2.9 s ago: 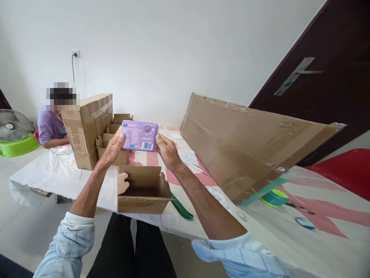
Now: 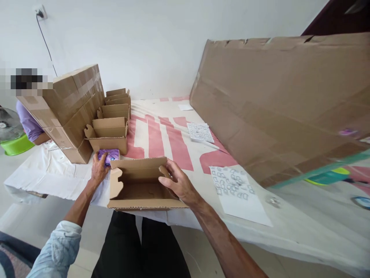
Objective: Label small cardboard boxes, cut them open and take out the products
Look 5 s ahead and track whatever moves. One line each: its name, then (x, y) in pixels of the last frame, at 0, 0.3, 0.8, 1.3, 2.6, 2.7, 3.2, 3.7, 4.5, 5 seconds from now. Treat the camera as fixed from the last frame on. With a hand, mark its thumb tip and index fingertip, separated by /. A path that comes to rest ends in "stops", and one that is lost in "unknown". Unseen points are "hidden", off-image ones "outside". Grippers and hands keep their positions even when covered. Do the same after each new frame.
small cardboard box: (143, 185) (143, 186) (145, 188) (145, 189) (139, 185) (138, 186) (140, 195) (156, 196) (121, 158) (114, 145)
purple tissue pack: (109, 157) (110, 154) (114, 142) (116, 138) (114, 138) (114, 138) (114, 138) (114, 138) hidden hidden
left hand: (109, 166)/(108, 153) (109, 162)/(109, 150) (115, 150)/(113, 139) (117, 144)/(114, 134) (121, 204)/(114, 168) (120, 207)/(113, 169) (116, 210)/(111, 173) (138, 225)/(122, 174) (107, 185)/(99, 178) unknown
right hand: (157, 175)/(157, 160) (158, 173)/(159, 169) (160, 175)/(160, 168) (160, 175)/(161, 168) (177, 175)/(167, 166) (181, 178)/(170, 176) (175, 207)/(175, 206) (198, 206)/(204, 210) (141, 158)/(146, 161) (125, 171)/(124, 168)

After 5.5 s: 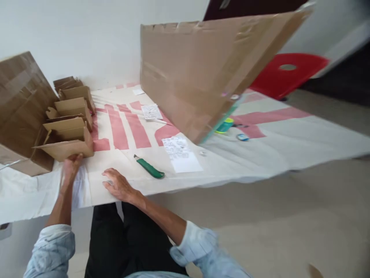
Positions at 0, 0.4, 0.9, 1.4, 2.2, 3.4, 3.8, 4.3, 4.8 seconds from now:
small cardboard box: (68, 140) (67, 141) (64, 140) (67, 148) stops
green utility knife: (149, 168) (149, 168) (149, 168) (149, 168) (149, 168) (146, 170) (144, 173) (145, 176) (144, 176)
left hand: (83, 155)/(82, 161) (92, 152)/(90, 162) (90, 157)/(89, 158) (97, 170)/(95, 167) (100, 173)/(99, 172) (106, 188)/(106, 181) (108, 195)/(105, 188) (107, 207)/(103, 200) (97, 213)/(96, 206)
right hand: (103, 183)/(98, 177) (113, 186)/(107, 182) (141, 173)/(136, 170) (141, 172)/(135, 168) (185, 166)/(188, 157) (150, 173)/(151, 167) (150, 176)/(148, 170) stops

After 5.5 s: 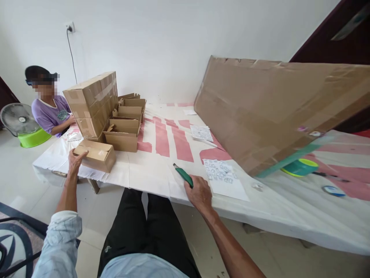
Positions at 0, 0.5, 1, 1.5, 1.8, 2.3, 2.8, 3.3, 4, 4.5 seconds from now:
small taped cardboard box: (95, 155) (136, 171) (141, 172) (151, 175) (156, 176) (159, 173) (144, 166) (153, 167) (150, 172) (149, 172)
green utility knife: (184, 175) (183, 174) (185, 175) (188, 177) (192, 180) (197, 187) (180, 172) (180, 176) stops
left hand: (88, 151)/(77, 149) (126, 169)/(116, 161) (129, 179)/(127, 161) (131, 189)/(128, 164) (133, 192)/(127, 164) (141, 191)/(131, 163) (134, 181)/(123, 158) (144, 188)/(131, 160) (149, 191)/(137, 160) (150, 190)/(136, 160)
right hand: (187, 181)/(187, 177) (187, 180)/(186, 175) (188, 181)/(187, 175) (189, 183)/(188, 178) (189, 184)/(189, 178) (190, 185)/(189, 179) (181, 177)/(179, 172) (165, 158)/(159, 155) (142, 167)/(140, 170) (140, 168)/(139, 171)

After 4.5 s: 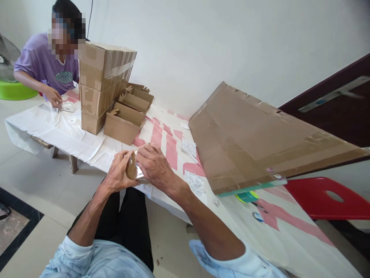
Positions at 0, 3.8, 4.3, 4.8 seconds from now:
small taped cardboard box: (137, 165) hidden hidden (132, 155)
right hand: (138, 159)/(135, 162) (212, 192)/(210, 192) (220, 196)/(217, 195) (173, 180)/(173, 176)

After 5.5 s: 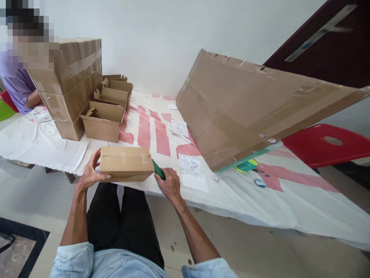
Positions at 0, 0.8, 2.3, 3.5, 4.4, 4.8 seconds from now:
small taped cardboard box: (126, 164) (127, 169) (127, 172) (129, 170) (128, 168) (127, 171)
green utility knife: (158, 171) (162, 173) (145, 158) (171, 159) (158, 168) (158, 168)
left hand: (111, 176)/(101, 147) (110, 186)/(103, 161) (110, 188)/(107, 161) (110, 184)/(104, 153) (112, 181)/(103, 149) (110, 182)/(103, 150)
right hand: (157, 174)/(158, 171) (159, 175)/(159, 171) (144, 159)/(146, 162) (174, 164)/(171, 161) (153, 182)/(147, 182) (148, 185)/(143, 182)

